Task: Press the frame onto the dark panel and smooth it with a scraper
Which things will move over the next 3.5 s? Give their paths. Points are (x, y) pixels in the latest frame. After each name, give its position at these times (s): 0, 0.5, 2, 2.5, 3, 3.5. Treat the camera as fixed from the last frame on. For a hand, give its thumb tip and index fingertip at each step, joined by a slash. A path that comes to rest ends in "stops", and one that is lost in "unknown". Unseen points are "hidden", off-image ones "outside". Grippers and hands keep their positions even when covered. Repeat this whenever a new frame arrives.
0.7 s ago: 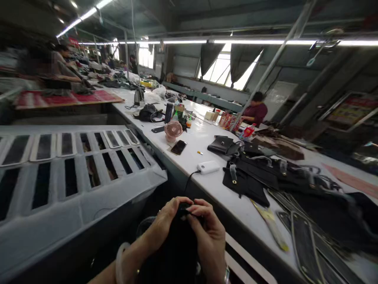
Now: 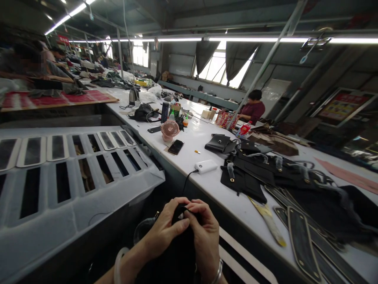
black fabric panel with rounded end: (180, 245) (183, 246) (176, 235) (177, 233) (176, 236) (175, 232)
left hand: (187, 219)/(189, 202) (186, 219)/(189, 206) (173, 212)/(169, 205) (175, 225)/(174, 215) (169, 222)/(169, 217) (166, 239)/(165, 229)
right hand: (188, 211)/(190, 214) (187, 211)/(191, 211) (189, 220)/(186, 223) (187, 221)/(188, 225) (184, 229)/(188, 230) (177, 243)/(178, 246)

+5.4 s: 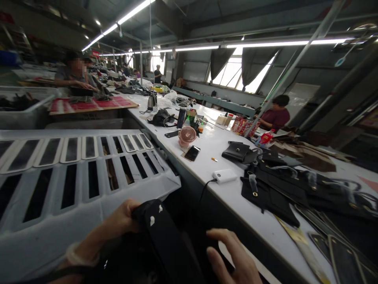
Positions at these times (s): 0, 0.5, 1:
black fabric panel with rounded end: (165, 241) (189, 241) (196, 239)
left hand: (153, 227)/(149, 228) (172, 226)/(177, 214) (190, 238)/(191, 220)
right hand: (204, 248)/(201, 236) (194, 254)/(190, 254) (202, 244)/(199, 251)

